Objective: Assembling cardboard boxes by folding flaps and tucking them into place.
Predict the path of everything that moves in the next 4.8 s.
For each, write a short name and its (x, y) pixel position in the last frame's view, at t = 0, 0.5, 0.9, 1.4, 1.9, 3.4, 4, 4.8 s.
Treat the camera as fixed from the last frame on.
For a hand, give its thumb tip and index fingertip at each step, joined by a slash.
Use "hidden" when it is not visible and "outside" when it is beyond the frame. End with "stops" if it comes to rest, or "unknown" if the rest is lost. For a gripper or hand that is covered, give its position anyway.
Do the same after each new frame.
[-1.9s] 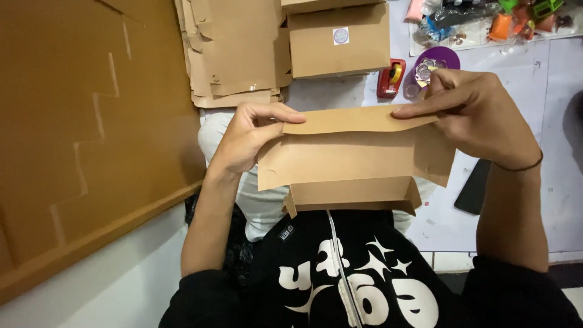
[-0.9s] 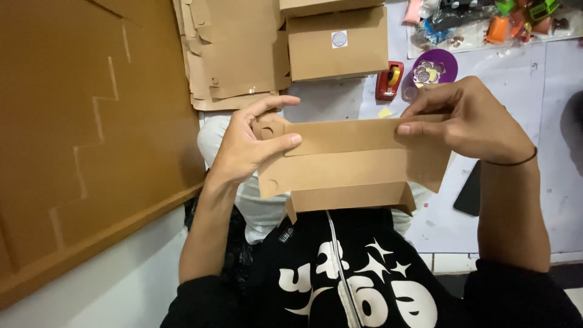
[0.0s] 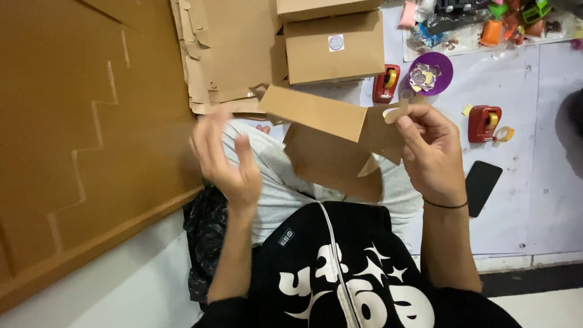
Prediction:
brown folding cardboard box: (335, 141) (353, 125) (349, 118) (327, 121) (324, 118) (323, 118) (331, 118) (319, 97)
left hand: (246, 133)/(230, 110) (341, 120)/(341, 117) (352, 121)/(344, 112) (354, 128)/(351, 125) (356, 130)/(352, 124) (365, 144)/(356, 133) (362, 141)/(355, 140) (346, 119)/(342, 132)
right hand: (403, 117)/(395, 114) (391, 116)/(386, 112) (372, 119)/(374, 114) (362, 123)/(365, 120) (366, 119)/(368, 117) (359, 136)/(359, 133) (349, 143)/(352, 134) (343, 138)/(359, 86)

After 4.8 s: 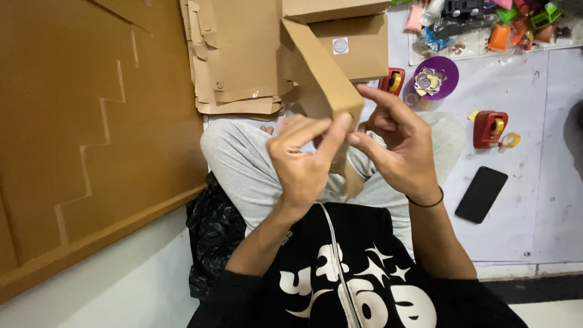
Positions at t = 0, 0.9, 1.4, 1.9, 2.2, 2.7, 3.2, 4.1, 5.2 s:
brown folding cardboard box: (323, 96) (325, 105) (324, 114) (322, 149) (320, 141) (320, 143) (320, 149) (319, 150) (329, 120)
left hand: (350, 117)/(346, 131) (360, 122)/(357, 126) (369, 146)/(361, 142) (370, 156)/(376, 141) (367, 145)/(368, 139) (368, 142)/(366, 141) (364, 152)/(367, 148) (352, 160)/(361, 149) (358, 143)/(355, 140)
right hand: (347, 137)/(363, 86) (366, 130)/(363, 93) (388, 135)/(378, 140) (391, 135)/(389, 141) (388, 135)/(384, 141) (388, 138)/(384, 142) (387, 139)/(383, 142) (374, 149)/(378, 144) (378, 134)/(370, 142)

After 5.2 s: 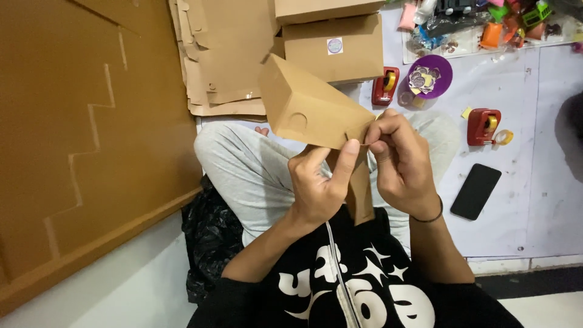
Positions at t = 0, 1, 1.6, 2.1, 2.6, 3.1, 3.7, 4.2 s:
brown folding cardboard box: (323, 123) (313, 115) (299, 104) (375, 96) (363, 94) (344, 78) (376, 66) (373, 95)
left hand: (353, 146)/(349, 143) (352, 135)/(348, 138) (394, 120)/(368, 127) (306, 117)/(283, 92) (295, 109)/(278, 73) (306, 123)/(280, 86) (317, 128)/(326, 113) (318, 123)/(317, 105)
right hand: (373, 137)/(365, 145) (360, 129)/(364, 119) (376, 116)/(384, 131) (463, 79)/(459, 81) (487, 96)/(505, 86) (312, 109)/(328, 128) (355, 84)/(353, 97) (342, 112)/(345, 113)

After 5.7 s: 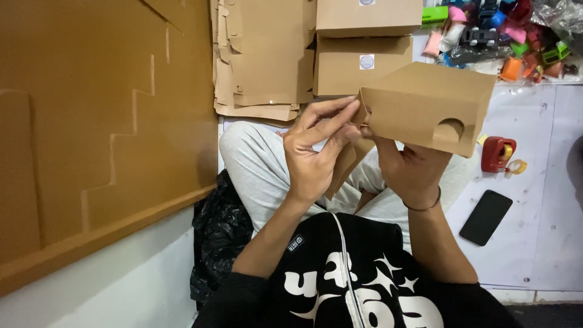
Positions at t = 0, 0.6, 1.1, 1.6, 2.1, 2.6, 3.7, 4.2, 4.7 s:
brown folding cardboard box: (410, 117) (413, 124) (410, 124) (417, 134) (431, 123) (415, 92) (388, 102) (347, 122) (334, 128)
left hand: (362, 129)/(356, 105) (366, 134)/(357, 102) (365, 137)/(359, 100) (365, 136)/(354, 86) (350, 125)/(351, 85) (335, 114)/(335, 78) (311, 137)/(315, 120) (310, 165)/(305, 143) (331, 153)/(327, 149)
right hand: (371, 128)/(369, 126) (384, 132)/(399, 116) (408, 137)/(403, 125) (399, 144)/(395, 127) (357, 148)/(369, 121) (339, 112)/(356, 138) (417, 155)/(415, 136) (405, 128)/(400, 103) (350, 111)/(346, 96)

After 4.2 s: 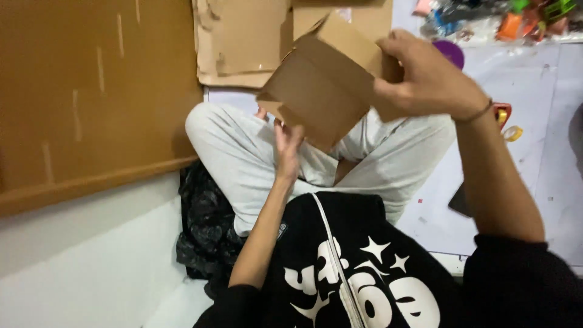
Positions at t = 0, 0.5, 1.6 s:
brown folding cardboard box: (326, 87) (320, 99) (342, 94)
left hand: (293, 135)/(289, 114) (321, 127)/(319, 124) (334, 122)/(330, 124)
right hand: (381, 86)/(375, 61) (331, 76)/(325, 59) (368, 66)/(369, 64)

